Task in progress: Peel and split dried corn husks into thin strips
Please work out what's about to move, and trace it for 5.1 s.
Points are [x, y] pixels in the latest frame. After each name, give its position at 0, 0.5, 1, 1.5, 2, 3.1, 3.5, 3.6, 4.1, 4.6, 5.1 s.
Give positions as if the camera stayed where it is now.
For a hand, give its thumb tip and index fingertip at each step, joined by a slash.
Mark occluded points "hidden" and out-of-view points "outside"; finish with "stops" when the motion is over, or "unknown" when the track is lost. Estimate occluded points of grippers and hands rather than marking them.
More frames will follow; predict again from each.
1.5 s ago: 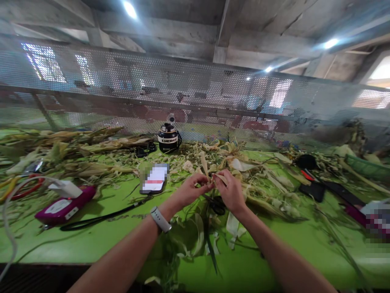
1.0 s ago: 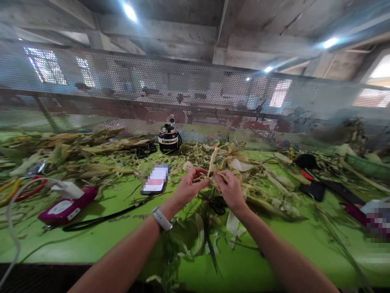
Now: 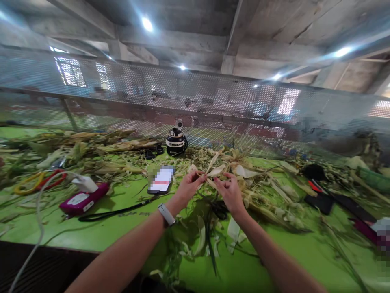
pale dried corn husk strip: [210, 173] [210, 180] [213, 184] [212, 180] [212, 183] [211, 188] [211, 188] [213, 188] [213, 174] [219, 177] [219, 178]
left hand: [210, 178]/[207, 177] [208, 181]/[207, 180] [218, 191]/[218, 193] [214, 187]/[213, 189] [216, 188]/[209, 182] [217, 199]/[211, 190] [218, 204]/[213, 194] [218, 201]/[211, 193] [213, 182]/[204, 178] [211, 187]/[212, 184] [212, 184]/[214, 186]
right hand: [216, 180]/[221, 176] [212, 186]/[211, 188] [217, 181]/[215, 185] [221, 181]/[220, 178] [214, 186]/[214, 190] [213, 191]/[212, 190] [211, 190]/[210, 187] [213, 187]/[213, 184] [224, 177]/[227, 176] [214, 183]/[215, 183] [215, 182]/[216, 183]

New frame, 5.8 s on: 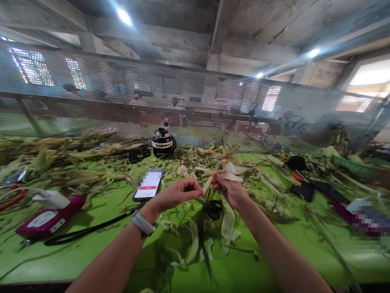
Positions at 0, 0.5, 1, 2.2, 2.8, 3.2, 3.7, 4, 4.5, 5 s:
pale dried corn husk strip: [212, 180] [205, 182] [204, 185] [200, 173] [204, 181] [207, 186] [208, 199] [206, 189] [206, 185] [210, 185]
left hand: [204, 194]/[200, 196] [205, 186]/[205, 191] [213, 203]/[208, 205] [203, 182]/[196, 187] [204, 181]/[205, 192] [215, 197]/[210, 206] [216, 206]/[206, 215] [211, 192]/[208, 202] [208, 185]/[205, 196] [211, 191]/[209, 198]
right hand: [215, 176]/[217, 176] [207, 182]/[207, 186] [203, 186]/[204, 187] [204, 182]/[209, 190] [211, 178]/[206, 184] [207, 181]/[207, 187] [203, 185]/[204, 192] [208, 179]/[209, 187] [211, 174]/[213, 184] [211, 173]/[217, 185]

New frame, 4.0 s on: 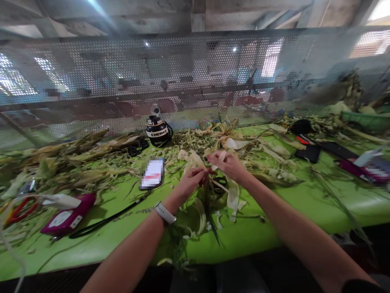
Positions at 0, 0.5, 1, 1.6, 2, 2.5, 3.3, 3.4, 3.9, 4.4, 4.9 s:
pale dried corn husk strip: [207, 168] [207, 164] [211, 164] [207, 164] [194, 155] [190, 155] [206, 163] [208, 162] [210, 162] [212, 163] [210, 165]
left hand: [212, 170]/[211, 180] [208, 164]/[207, 175] [212, 169]/[212, 175] [209, 165]/[207, 174] [199, 158]/[202, 156] [195, 157]/[196, 159] [211, 167]/[208, 173] [210, 166]/[207, 174] [212, 168]/[211, 174] [216, 174]/[211, 179] [217, 175]/[211, 183]
right hand: [207, 158]/[210, 166] [209, 153]/[214, 162] [210, 152]/[218, 163] [209, 153]/[212, 158] [196, 172]/[203, 176] [195, 176]/[203, 183] [211, 151]/[209, 159] [211, 151]/[209, 159] [211, 152]/[210, 160] [203, 162]/[200, 163] [207, 155]/[207, 161]

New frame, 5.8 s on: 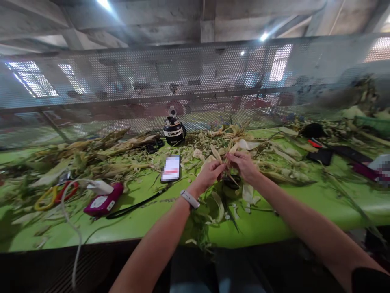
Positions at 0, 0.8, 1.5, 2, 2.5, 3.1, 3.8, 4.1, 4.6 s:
pale dried corn husk strip: [224, 161] [213, 156] [217, 154] [218, 154] [220, 152] [217, 151] [208, 153] [213, 152] [220, 153]
left hand: [229, 164]/[224, 172] [217, 154]/[217, 155] [221, 158]/[217, 163] [218, 158]/[215, 161] [218, 159]/[216, 162] [217, 157]/[218, 160] [212, 155]/[209, 153] [215, 162]/[215, 159] [222, 163]/[219, 163]
right hand: [227, 154]/[228, 159] [215, 167]/[220, 173] [218, 165]/[220, 170] [218, 168]/[221, 172] [226, 152]/[224, 158] [234, 143]/[234, 147] [217, 168]/[217, 171] [223, 157]/[222, 158] [223, 157]/[223, 156]

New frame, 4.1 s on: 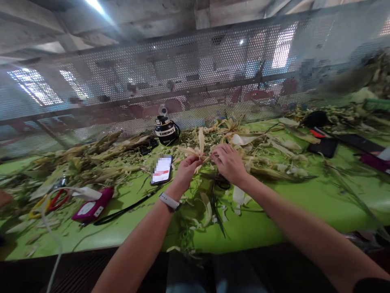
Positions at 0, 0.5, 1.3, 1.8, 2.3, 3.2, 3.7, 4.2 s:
pale dried corn husk strip: [202, 151] [209, 151] [205, 153] [207, 154] [208, 153] [207, 158] [208, 155] [207, 159]
left hand: [204, 161]/[204, 158] [210, 162]/[208, 162] [204, 166]/[205, 167] [212, 164]/[208, 161] [207, 160]/[204, 156] [204, 164]/[209, 165] [204, 157]/[197, 157] [210, 162]/[204, 160]
right hand: [212, 155]/[211, 157] [213, 155]/[213, 154] [208, 159]/[209, 162] [213, 155]/[213, 159] [209, 158]/[213, 158] [211, 156]/[211, 160] [215, 152]/[217, 146] [209, 157]/[209, 158]

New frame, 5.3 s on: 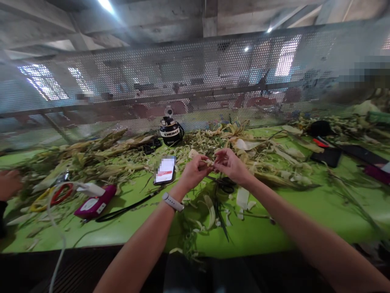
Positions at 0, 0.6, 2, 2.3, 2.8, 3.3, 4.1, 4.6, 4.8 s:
pale dried corn husk strip: [211, 163] [210, 166] [216, 161] [215, 163] [222, 168] [208, 160] [206, 157] [203, 158] [214, 158]
left hand: [216, 169]/[210, 161] [215, 175]/[210, 155] [217, 166]/[218, 166] [219, 169]/[221, 170] [224, 171]/[227, 178] [214, 162]/[213, 166] [211, 160]/[215, 157] [210, 158]/[211, 156] [218, 167]/[217, 171]
right hand: [213, 166]/[217, 156] [213, 170]/[214, 169] [220, 151]/[226, 162] [216, 160]/[217, 163] [216, 157]/[222, 163] [212, 161]/[220, 172] [214, 166]/[213, 167] [206, 172]/[214, 178] [216, 161]/[219, 165]

